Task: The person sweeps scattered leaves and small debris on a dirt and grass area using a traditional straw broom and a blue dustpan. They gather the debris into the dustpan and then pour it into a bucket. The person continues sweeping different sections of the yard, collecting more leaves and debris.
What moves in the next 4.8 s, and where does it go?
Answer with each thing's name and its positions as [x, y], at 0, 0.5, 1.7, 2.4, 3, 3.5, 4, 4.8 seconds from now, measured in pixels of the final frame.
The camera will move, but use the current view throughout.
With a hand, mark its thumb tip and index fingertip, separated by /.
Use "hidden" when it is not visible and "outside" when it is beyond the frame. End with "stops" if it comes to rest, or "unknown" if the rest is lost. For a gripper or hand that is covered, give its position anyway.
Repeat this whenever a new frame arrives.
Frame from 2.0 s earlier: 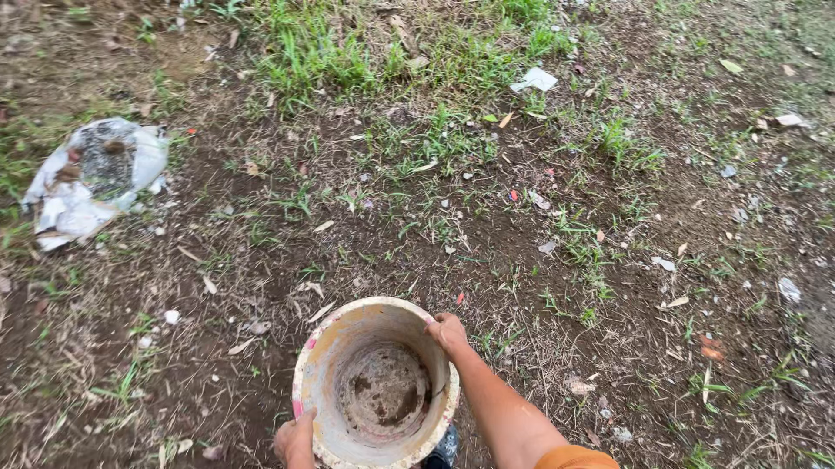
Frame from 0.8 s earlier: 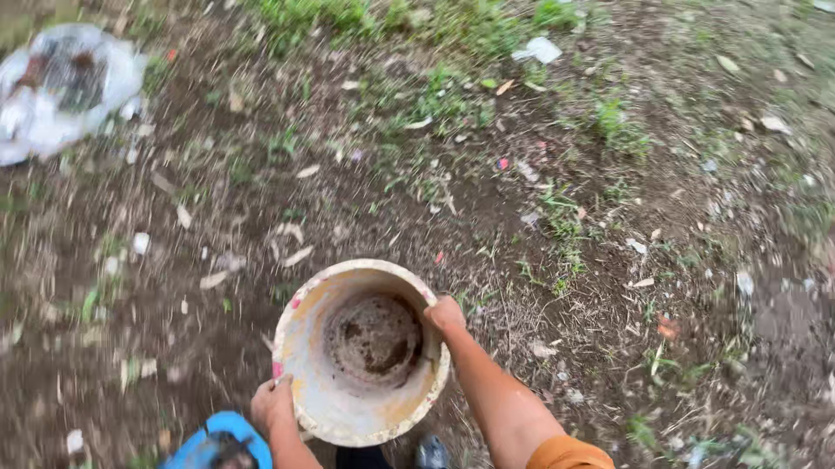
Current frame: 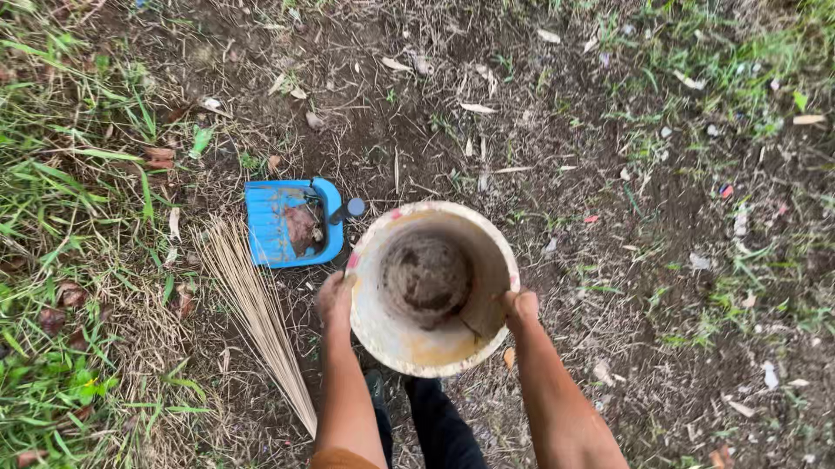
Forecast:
round cream and red bucket: [432, 288] [440, 204] [425, 190] stops
straw broom: [258, 319] [258, 319] [254, 238] [375, 204] [367, 203] [381, 204] [513, 201] [685, 270]
blue long-handled dustpan: [295, 223] [295, 223] [295, 223] [292, 213] [290, 229] [268, 218] [253, 225] [523, 70]
left hand: [356, 276]/[349, 272] [324, 285]/[312, 286] [295, 255]/[287, 271] [369, 280]/[390, 294] [412, 300]/[409, 316] [413, 286]/[403, 292] [359, 286]/[358, 294] [468, 228]/[452, 221]
right hand: [494, 291]/[500, 285] [473, 249]/[480, 246] [334, 335]/[348, 290] [415, 281]/[414, 270] [410, 272]/[412, 255] [415, 266]/[411, 255] [502, 295]/[491, 257] [612, 331]/[610, 330]

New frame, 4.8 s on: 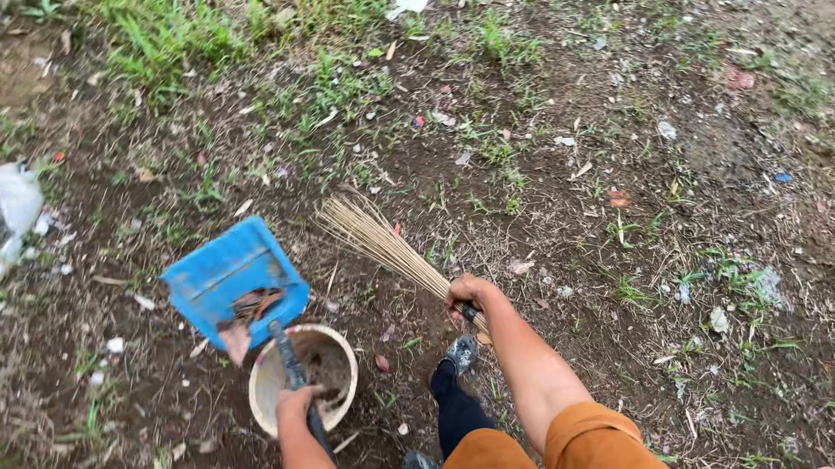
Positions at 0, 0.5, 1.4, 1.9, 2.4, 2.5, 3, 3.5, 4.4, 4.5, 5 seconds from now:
straw broom: [404, 261] [446, 172] [502, 76] [550, 36] outside outside outside outside outside outside outside
blue long-handled dustpan: [237, 285] [392, 210] [439, 106] [493, 49] [540, 4] outside outside outside outside stops
left hand: [326, 385]/[318, 394] [405, 260]/[400, 267] [459, 121]/[454, 126] [498, 60]/[494, 67] [551, 15]/[546, 23] [558, 9]/[553, 16] outside outside outside outside outside
right hand: [448, 303]/[448, 303] [473, 220]/[473, 217] [514, 120]/[515, 120] [554, 71]/[556, 72] [599, 25]/[598, 28] [605, 18]/[604, 21] outside outside outside outside outside

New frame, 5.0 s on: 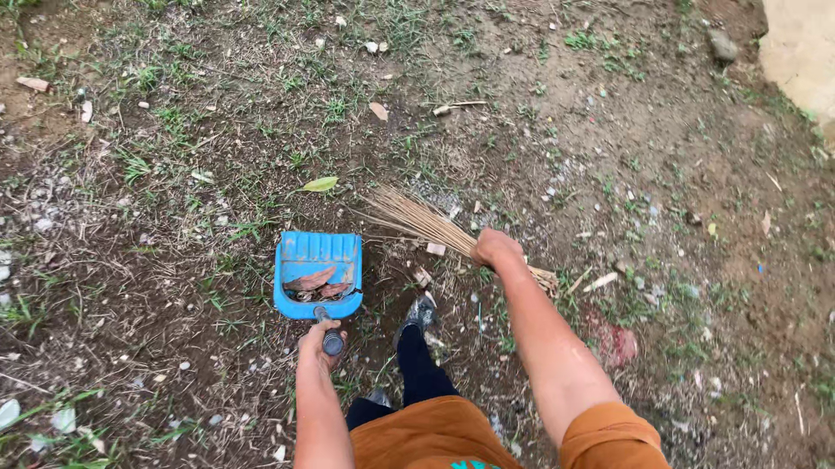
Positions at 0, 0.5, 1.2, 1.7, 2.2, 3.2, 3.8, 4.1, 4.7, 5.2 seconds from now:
straw broom: [450, 236] [436, 123] [425, 123] [372, 140] [446, 78] [405, 131] [406, 114] [439, 38] outside [371, 11]
blue long-handled dustpan: [318, 275] [303, 219] [288, 192] [289, 186] [296, 148] [323, 94] [320, 92] [315, 79] [293, 39] [261, 23]
yellow-green leaf: [320, 184] [320, 184] [310, 192] [314, 209] [317, 223] [332, 172] [333, 168] [326, 155] [313, 130] [290, 127]
tan dry leaf: [378, 111] [378, 111] [378, 111] [378, 111] [378, 111] [347, 120] [311, 127] [289, 131] stops
left hand: [336, 320]/[334, 321] [321, 263]/[320, 266] [296, 198]/[303, 209] [305, 195]/[310, 199] [270, 153]/[274, 162] [319, 101]/[313, 106] [304, 104]/[303, 109] [268, 78]/[269, 80] [256, 47]/[260, 53] [242, 35]/[240, 43]
right hand: [480, 255]/[486, 249] [466, 138]/[464, 128] [458, 124]/[439, 116] [395, 135]/[382, 138] [464, 103]/[473, 96] [433, 161]/[432, 148] [433, 125]/[426, 120] [466, 48]/[447, 39] [445, 5]/outside [392, 15]/[386, 16]

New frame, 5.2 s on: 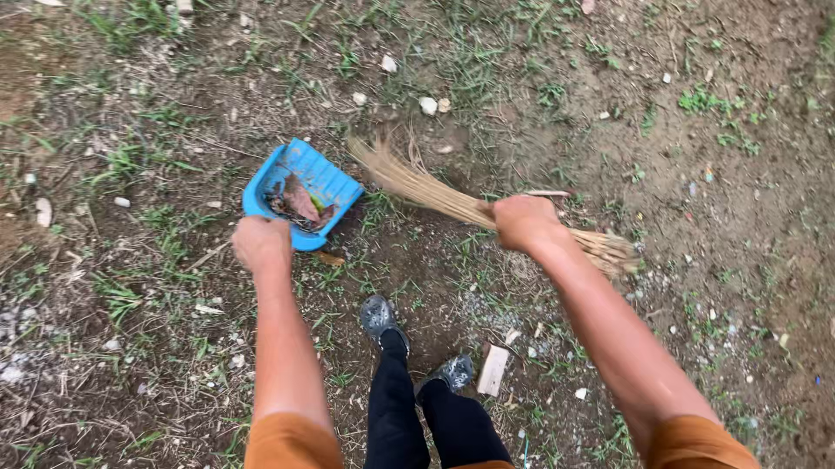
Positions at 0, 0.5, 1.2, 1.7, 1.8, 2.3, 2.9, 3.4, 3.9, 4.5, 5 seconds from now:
straw broom: [476, 211] [455, 82] [449, 79] [465, 108] [465, 88] [416, 180] [439, 299] [416, 288] [392, 363] [238, 125] outside
blue long-handled dustpan: [303, 194] [281, 182] [276, 181] [284, 202] [281, 215] [273, 353] [296, 374] [302, 392] [293, 403] [101, 351] outside
yellow-green leaf: [317, 205] [303, 197] [292, 191] [302, 207] [300, 218] [292, 347] [319, 364] [324, 387] [307, 406] [128, 344] [9, 254]
tan dry leaf: [330, 258] [330, 258] [330, 258] [330, 258] [330, 258] [330, 258] [328, 296] [310, 327] [297, 344] [176, 315] [116, 274]
left hand: [275, 225]/[271, 228] [259, 214]/[253, 217] [285, 210]/[272, 208] [237, 253]/[235, 252] [231, 270]/[229, 264] [242, 405]/[234, 408] [325, 393]/[319, 401] [316, 433]/[315, 433] [271, 463]/[285, 458] [94, 443]/[113, 428] outside
right hand: [511, 237]/[497, 218] [482, 107]/[471, 88] [488, 94]/[468, 81] [513, 134]/[478, 102] [508, 120]/[473, 77] [452, 182]/[439, 174] [475, 294]/[460, 283] [447, 290]/[448, 281] [455, 378]/[398, 344] [297, 139]/[246, 107] outside

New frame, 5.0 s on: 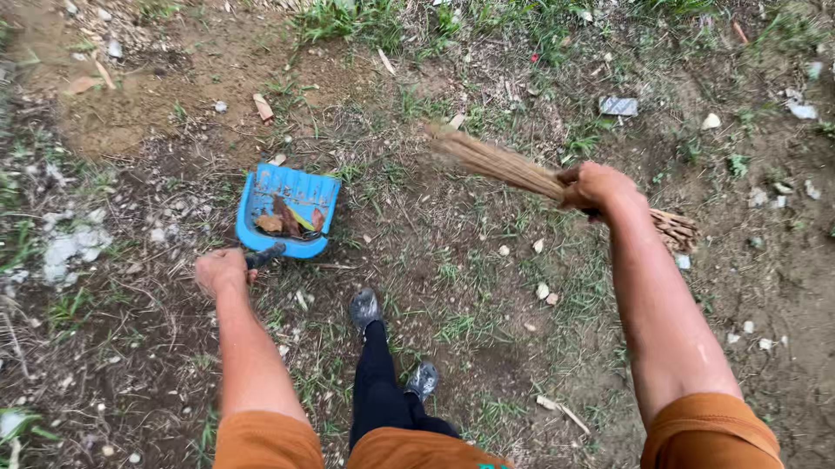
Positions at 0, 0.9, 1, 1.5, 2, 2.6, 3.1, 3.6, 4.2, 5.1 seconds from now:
straw broom: [548, 185] [478, 95] [455, 100] [429, 50] [370, 143] [331, 161] [314, 95] [257, 160] [257, 74] [196, 71]
blue long-handled dustpan: [288, 210] [285, 159] [285, 158] [275, 174] [249, 193] [191, 243] [177, 251] [175, 258] [105, 200] [95, 178]
yellow-green leaf: [301, 219] [290, 168] [295, 174] [285, 189] [261, 201] [213, 252] [202, 255] [170, 231] [132, 203] hidden
tan dry leaf: [269, 223] [272, 208] [273, 209] [277, 238] hidden hidden hidden hidden hidden hidden
left hand: [234, 252]/[242, 253] [267, 165]/[255, 182] [266, 179]/[260, 185] [228, 200]/[231, 205] [237, 207]/[233, 231] [184, 278]/[178, 287] [182, 268]/[178, 279] [137, 286]/[139, 294] [87, 261]/[93, 262] [56, 202]/[64, 210]
right hand: [562, 210]/[557, 178] [495, 115]/[478, 89] [474, 112]/[467, 110] [462, 64]/[429, 46] [392, 141]/[386, 142] [360, 162]/[359, 160] [351, 110]/[325, 89] [304, 156]/[268, 146] [280, 82]/[282, 64] [231, 59]/[224, 62]

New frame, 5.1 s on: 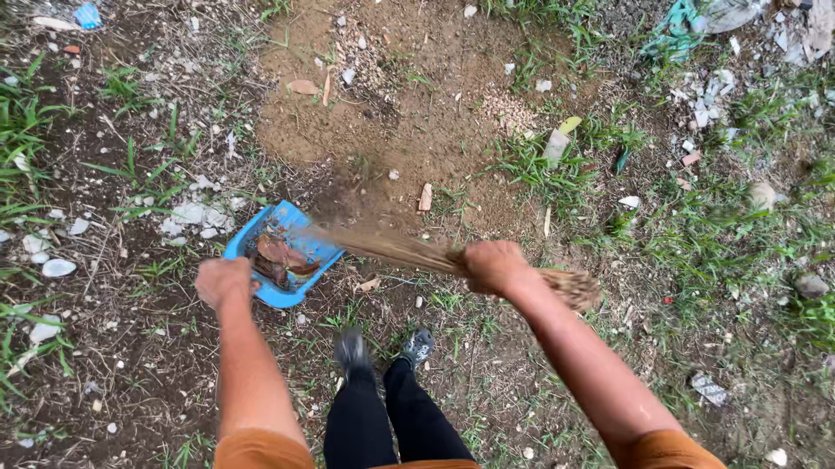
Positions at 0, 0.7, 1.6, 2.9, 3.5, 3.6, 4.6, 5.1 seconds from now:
straw broom: [437, 261] [544, 116] [426, 98] outside outside outside outside outside
blue long-handled dustpan: [283, 254] [246, 118] [235, 99] [256, 45] outside outside outside outside
orange-brown dry leaf: [303, 87] [303, 87] [303, 87] [247, 109] [278, 9] [274, 7] outside outside
left hand: [243, 262]/[243, 272] [194, 148]/[189, 152] [203, 125]/[187, 116] [161, 19]/[151, 18] outside outside outside outside
right hand: [475, 280]/[464, 267] [544, 142]/[555, 114] [438, 107]/[438, 107] [502, 9]/outside outside outside outside outside

